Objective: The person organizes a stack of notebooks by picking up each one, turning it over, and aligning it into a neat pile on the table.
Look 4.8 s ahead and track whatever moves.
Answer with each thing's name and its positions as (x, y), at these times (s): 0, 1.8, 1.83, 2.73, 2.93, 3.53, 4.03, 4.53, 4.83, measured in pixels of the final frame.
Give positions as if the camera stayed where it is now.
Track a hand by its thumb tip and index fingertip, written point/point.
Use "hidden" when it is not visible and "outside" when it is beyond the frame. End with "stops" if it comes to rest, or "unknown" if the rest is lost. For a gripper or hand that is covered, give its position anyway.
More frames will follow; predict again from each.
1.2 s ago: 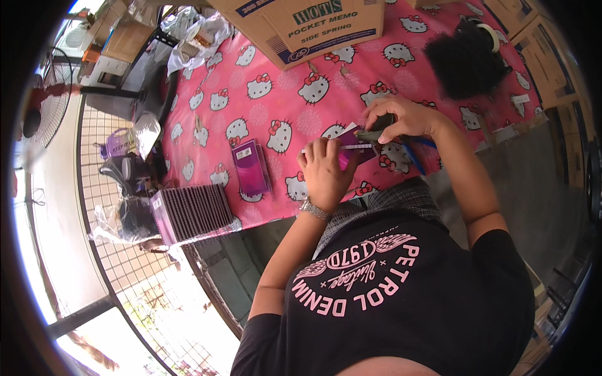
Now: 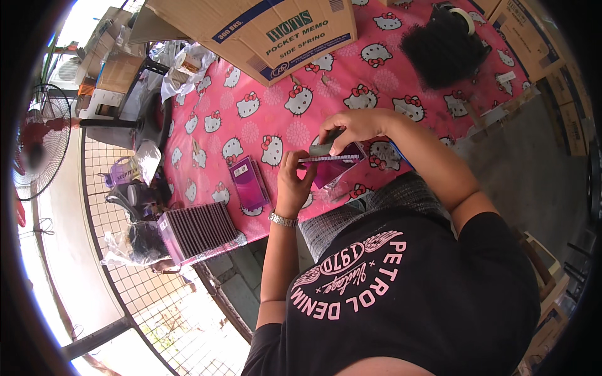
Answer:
dark curved rubber pad: (325, 145) (372, 100) (372, 100) (372, 100) (372, 100) (372, 100) (372, 100) (372, 100) (356, 114)
blue-handled cutting pliers: (398, 150) (322, 183) (323, 183) (419, 137) stops
purple pocket notebook: (331, 164) (328, 149) (328, 148) (247, 185) stops
left hand: (315, 164)/(307, 156) (303, 167)/(299, 160) (303, 168)/(299, 161) (344, 174)/(343, 163) (335, 173)/(339, 163) (342, 153)/(324, 151) (339, 154)/(322, 148) (338, 162)/(334, 150) (333, 163)/(324, 151)
right hand: (337, 157)/(323, 147) (332, 191)/(320, 169) (332, 193)/(319, 172) (404, 56)/(406, 56) (401, 57)/(401, 58) (353, 148)/(343, 141) (349, 155)/(340, 147) (343, 147)/(342, 133) (358, 128)/(351, 112)

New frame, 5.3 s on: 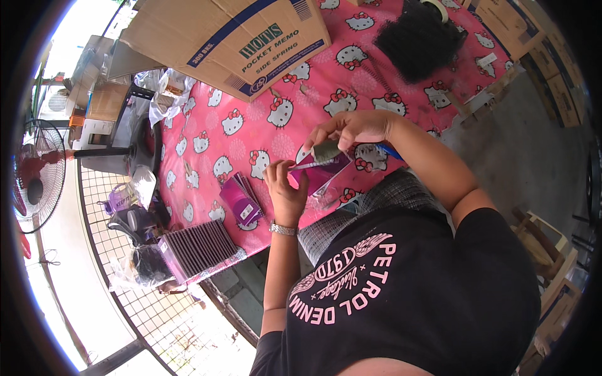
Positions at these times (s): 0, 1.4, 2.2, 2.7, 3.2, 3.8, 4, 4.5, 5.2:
dark curved rubber pad: (326, 149) (340, 104) stops
blue-handled cutting pliers: (388, 149) (388, 149) (354, 170) (301, 182) (374, 142) (382, 150) stops
purple pocket notebook: (318, 168) (317, 174) (313, 163) (311, 154) (236, 201) stops
left hand: (304, 173)/(294, 163) (298, 169)/(289, 162) (290, 169)/(284, 163) (292, 173)/(287, 166) (233, 219)/(228, 223) (326, 180)/(328, 169) (309, 170)/(309, 159) (318, 159)/(310, 152) (327, 160)/(320, 150)
right hand: (336, 152)/(315, 150) (310, 178)/(312, 159) (359, 174)/(354, 151) (311, 190)/(301, 169) (372, 143)/(375, 129) (365, 86)/(360, 85) (345, 144)/(334, 140) (346, 147)/(329, 145) (330, 143)/(328, 127)

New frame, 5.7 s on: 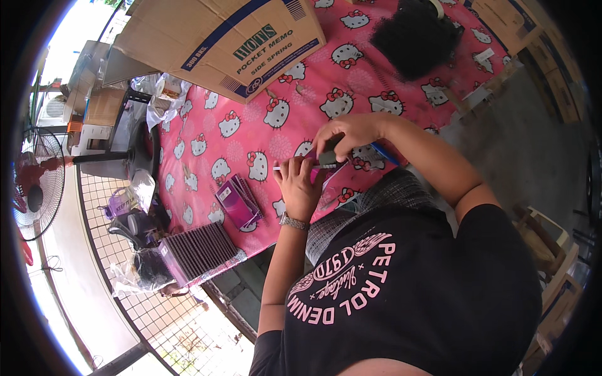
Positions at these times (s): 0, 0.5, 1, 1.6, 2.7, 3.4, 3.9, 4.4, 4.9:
dark curved rubber pad: (329, 150) (322, 142) (312, 157) (340, 102) (335, 104) stops
blue-handled cutting pliers: (383, 151) (383, 151) (383, 151) (383, 151) (299, 187) (390, 131) stops
purple pocket notebook: (316, 170) (315, 170) (317, 170) (316, 164) (310, 153) (234, 205) stops
left hand: (324, 171)/(310, 161) (303, 170)/(294, 161) (302, 168)/(293, 158) (291, 164)/(286, 158) (289, 172)/(286, 164) (217, 189)/(215, 184) (331, 178)/(329, 169) (311, 164)/(308, 154) (314, 158)/(309, 153)
right hand: (340, 158)/(318, 155) (339, 152)/(318, 146) (321, 159)/(298, 155) (348, 115)/(346, 87) (315, 193)/(301, 171) (366, 104)/(367, 90) (374, 69)/(375, 58) (342, 143)/(327, 139) (343, 144)/(334, 142)

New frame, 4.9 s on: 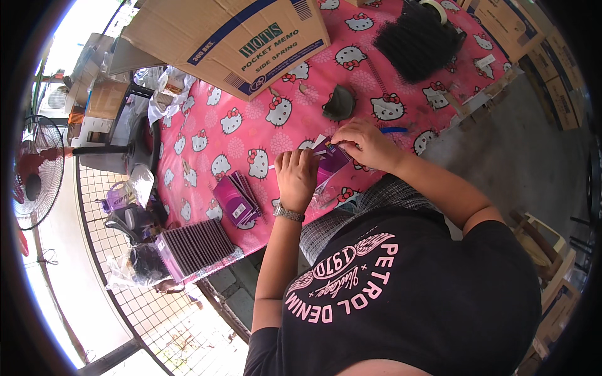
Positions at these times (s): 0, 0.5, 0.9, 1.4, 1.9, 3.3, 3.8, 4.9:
dark curved rubber pad: (339, 103) (339, 103) (339, 103) (333, 110) (334, 137) (310, 142) (318, 113) (337, 102)
blue-handled cutting pliers: (392, 131) (392, 131) (392, 131) (392, 131) (392, 131) (392, 131) (392, 131) (307, 188)
purple pocket notebook: (321, 159) (321, 159) (324, 158) (316, 160) (314, 166) (312, 162) (310, 158) (305, 150)
left hand: (316, 157)/(311, 152) (318, 157)/(311, 153) (325, 159)/(322, 147) (322, 160)/(312, 149) (323, 166)/(311, 158) (300, 162)/(295, 153) (296, 160)/(291, 152) (286, 169)/(283, 163)
right hand: (345, 144)/(336, 141) (343, 148)/(337, 148) (338, 151)/(330, 138) (337, 121)/(331, 105) (343, 151)/(324, 147) (315, 154)/(304, 147) (321, 129)/(314, 113) (305, 184)/(298, 174)

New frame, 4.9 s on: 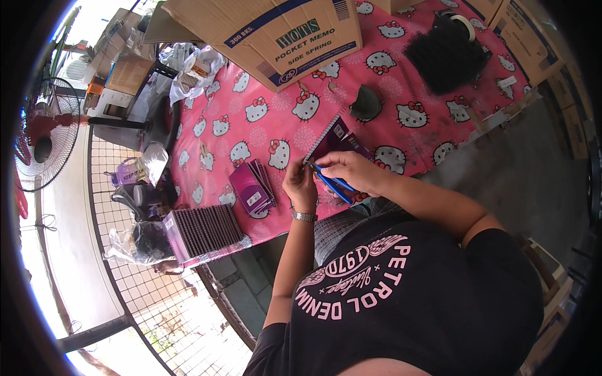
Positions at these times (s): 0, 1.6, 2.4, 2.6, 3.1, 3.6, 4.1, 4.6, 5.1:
dark curved rubber pad: (365, 103) (365, 103) (365, 103) (365, 103) (356, 137) (342, 145) (329, 146) (370, 100) (370, 100)
blue-handled cutting pliers: (331, 181) (413, 137) stops
purple pocket notebook: (329, 146) (246, 189) stops
left hand: (307, 163)/(305, 156) (338, 158)/(333, 151) (349, 158)/(345, 145) (348, 158)/(344, 147) (339, 166)/(331, 154) (318, 165)/(311, 154) (313, 160)/(311, 150) (313, 160)/(309, 154) (316, 162)/(310, 158)
right hand: (326, 179)/(320, 168) (366, 145)/(360, 139) (360, 151)/(354, 134) (355, 146)/(352, 134) (362, 151)/(345, 144) (352, 153)/(335, 143) (341, 148)/(324, 140) (378, 152)/(378, 126) (331, 132)/(327, 115)

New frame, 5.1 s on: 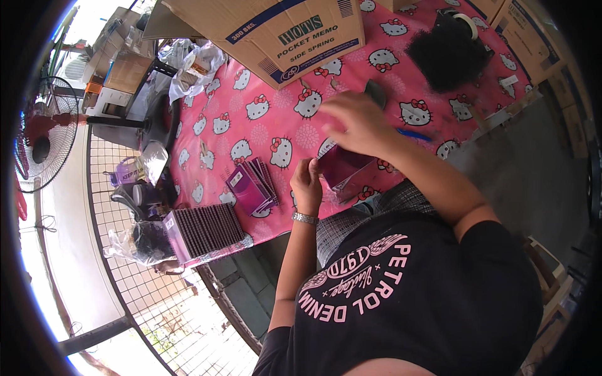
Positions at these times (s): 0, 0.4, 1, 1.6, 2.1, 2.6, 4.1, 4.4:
blue-handled cutting pliers: (412, 135) (384, 164) (329, 176) (421, 139) stops
purple pocket notebook: (340, 162) (342, 155) (336, 148) (247, 193) (250, 188) stops
left hand: (318, 162)/(311, 157) (318, 163)/(310, 157) (315, 168)/(314, 161) (233, 169)/(232, 166) (353, 176)/(350, 161) (331, 171)/(336, 162) (343, 154)/(335, 148) (343, 153)/(336, 147)
right hand: (332, 131)/(328, 113) (385, 174)/(383, 149) (336, 188)/(325, 166) (404, 127)/(400, 111) (413, 66)/(413, 66) (401, 85)/(391, 74) (366, 147)/(354, 142) (361, 151)/(352, 143)

